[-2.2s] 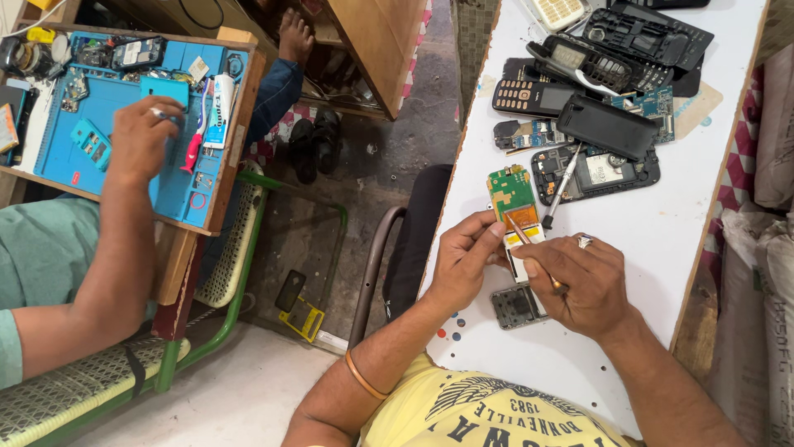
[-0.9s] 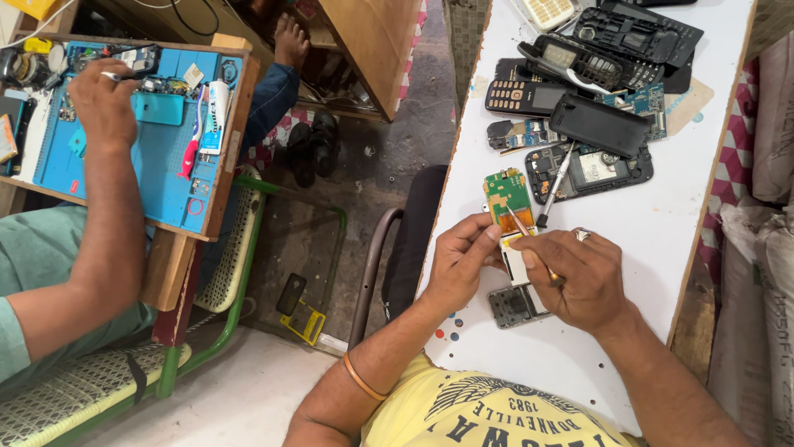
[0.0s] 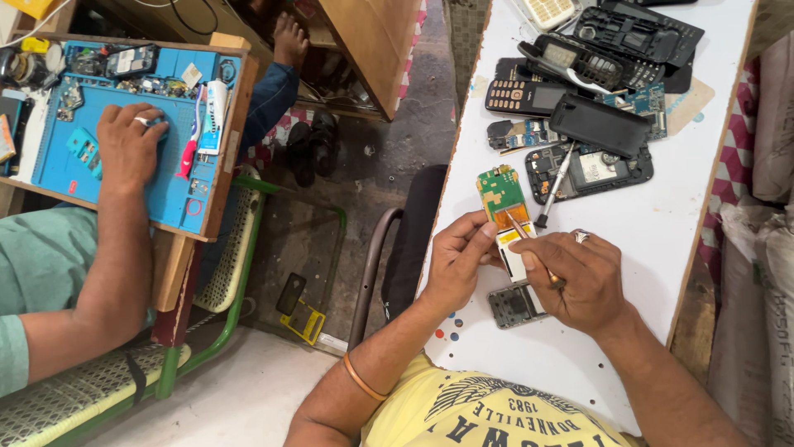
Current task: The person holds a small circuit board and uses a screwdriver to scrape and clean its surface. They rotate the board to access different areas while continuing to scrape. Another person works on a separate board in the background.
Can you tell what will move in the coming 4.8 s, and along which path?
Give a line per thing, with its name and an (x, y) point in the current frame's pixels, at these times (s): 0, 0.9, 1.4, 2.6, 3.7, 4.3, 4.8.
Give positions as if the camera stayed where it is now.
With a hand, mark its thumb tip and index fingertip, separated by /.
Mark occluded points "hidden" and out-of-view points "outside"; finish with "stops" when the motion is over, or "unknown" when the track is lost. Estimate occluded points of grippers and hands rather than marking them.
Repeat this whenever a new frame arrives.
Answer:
copper-handled screwdriver: (530, 246) (530, 248) (534, 246) (540, 243) (557, 219) (548, 239) (525, 246)
right hand: (526, 253)/(519, 249) (525, 251)/(519, 247) (529, 251)/(522, 247) (533, 247)/(527, 244) (543, 221)/(541, 209) (541, 240)/(528, 230) (523, 254)/(514, 245)

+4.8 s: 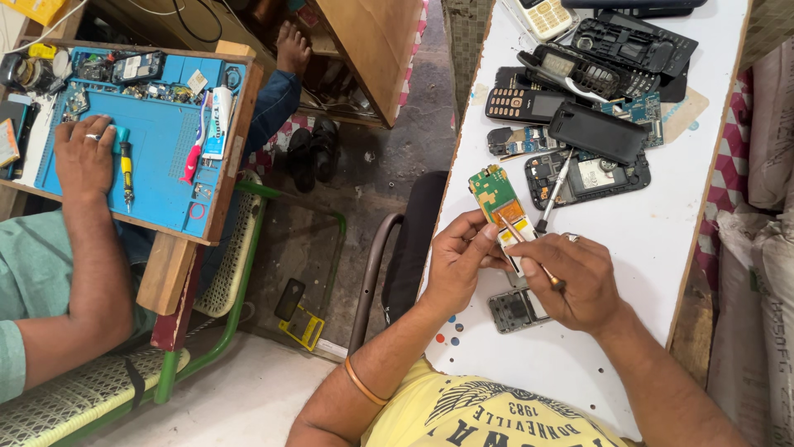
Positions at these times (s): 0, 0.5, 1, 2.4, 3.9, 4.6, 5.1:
green circuit board with white LCD: (507, 220) (507, 219) (510, 219) (515, 220) (504, 233) (516, 270) (503, 213)
copper-handled screwdriver: (527, 248) (542, 239) (527, 249) (527, 250) (570, 225) (571, 211) (584, 207)
left hand: (489, 228)/(501, 217) (490, 230)/(502, 219) (491, 229)/(504, 220) (495, 231)/(508, 218) (482, 229)/(497, 229) (498, 249)/(513, 255) (486, 243)/(491, 211)
right hand: (526, 257)/(516, 247) (535, 243)/(527, 236) (526, 258)/(517, 250) (525, 260)/(517, 252) (559, 227)/(550, 214) (558, 227)/(555, 201) (567, 217)/(569, 191)

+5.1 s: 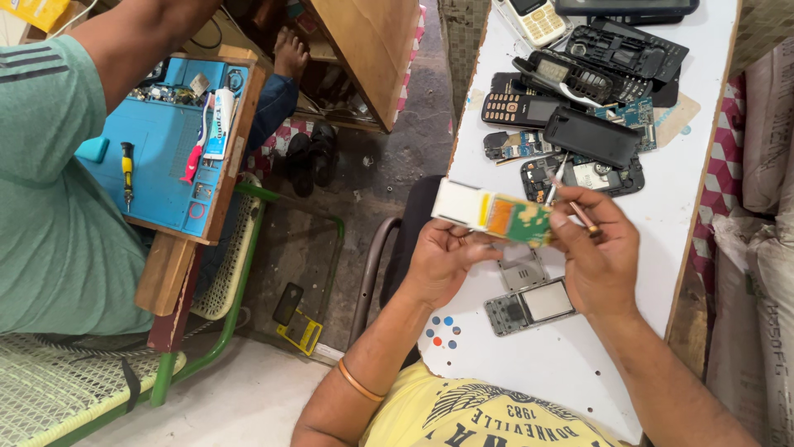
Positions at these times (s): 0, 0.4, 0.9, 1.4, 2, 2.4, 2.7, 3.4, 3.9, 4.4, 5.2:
green circuit board with white LCD: (496, 215) (478, 205) (477, 206) (479, 206) (478, 209) (478, 210) (480, 210) (488, 218) (491, 218) (494, 215) (501, 224)
copper-handled screwdriver: (576, 209) (570, 221) (531, 231) (537, 224) (534, 233) (525, 243) (523, 243) (533, 227) (536, 244) (537, 228) (547, 221)
left hand: (480, 245)/(485, 213) (462, 213)/(475, 219) (471, 217)/(478, 212) (474, 220)/(480, 215) (472, 219)/(477, 216) (472, 220)/(477, 215) (472, 220)/(477, 215) (470, 217)/(471, 232) (471, 218)/(483, 226) (472, 221)/(487, 225) (488, 239)/(495, 238)
right hand: (559, 219)/(561, 194) (578, 223)/(555, 209) (529, 239)/(523, 216) (534, 229)/(529, 209) (530, 236)/(524, 216) (525, 246)/(517, 228) (524, 248)/(517, 229) (524, 248)/(514, 223) (520, 250)/(517, 242) (527, 242)/(525, 226) (529, 235)/(530, 222)

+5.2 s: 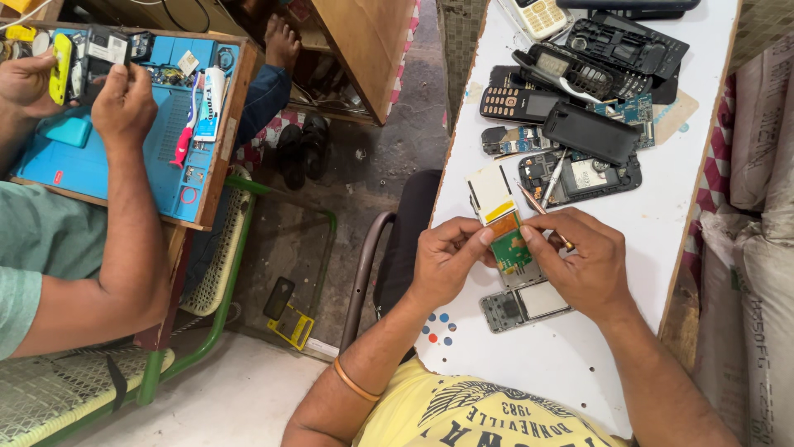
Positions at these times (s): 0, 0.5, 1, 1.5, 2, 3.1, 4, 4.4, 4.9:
green circuit board with white LCD: (500, 221) (496, 219) (494, 214) (493, 213) (495, 213) (497, 189) (503, 191) stops
copper-handled screwdriver: (546, 219) (555, 201) (569, 187) (588, 191) (589, 187) hidden hidden hidden hidden
left hand: (486, 236)/(493, 235) (478, 227)/(489, 227) (474, 221)/(486, 227) (472, 221)/(484, 226) (475, 219)/(487, 224) (475, 195)/(488, 195) (480, 192)/(493, 196) (479, 194)/(493, 198) (477, 198)/(494, 190)
right hand: (528, 232)/(529, 219) (543, 226)/(549, 227) (577, 209)/(558, 209) (560, 217)/(567, 208) (566, 215)/(567, 196) (519, 213)/(519, 214) (524, 214)/(521, 222) stops

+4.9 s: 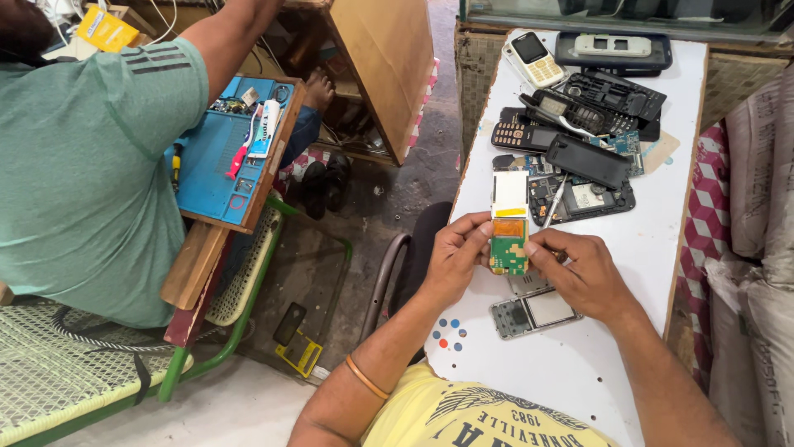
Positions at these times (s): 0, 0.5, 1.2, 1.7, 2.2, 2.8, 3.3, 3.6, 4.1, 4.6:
green circuit board with white LCD: (509, 225) (505, 231) (508, 228) (510, 227) (513, 228) (511, 227) (512, 229) (512, 229) (511, 234) (516, 246)
left hand: (488, 226)/(503, 221) (485, 225)/(497, 227) (486, 227)/(499, 225) (492, 229)/(501, 223) (494, 229)/(503, 223) (492, 230)/(504, 221) (493, 230)/(504, 227) (494, 230)/(503, 233) (492, 229)/(501, 235) (498, 239)/(506, 242)

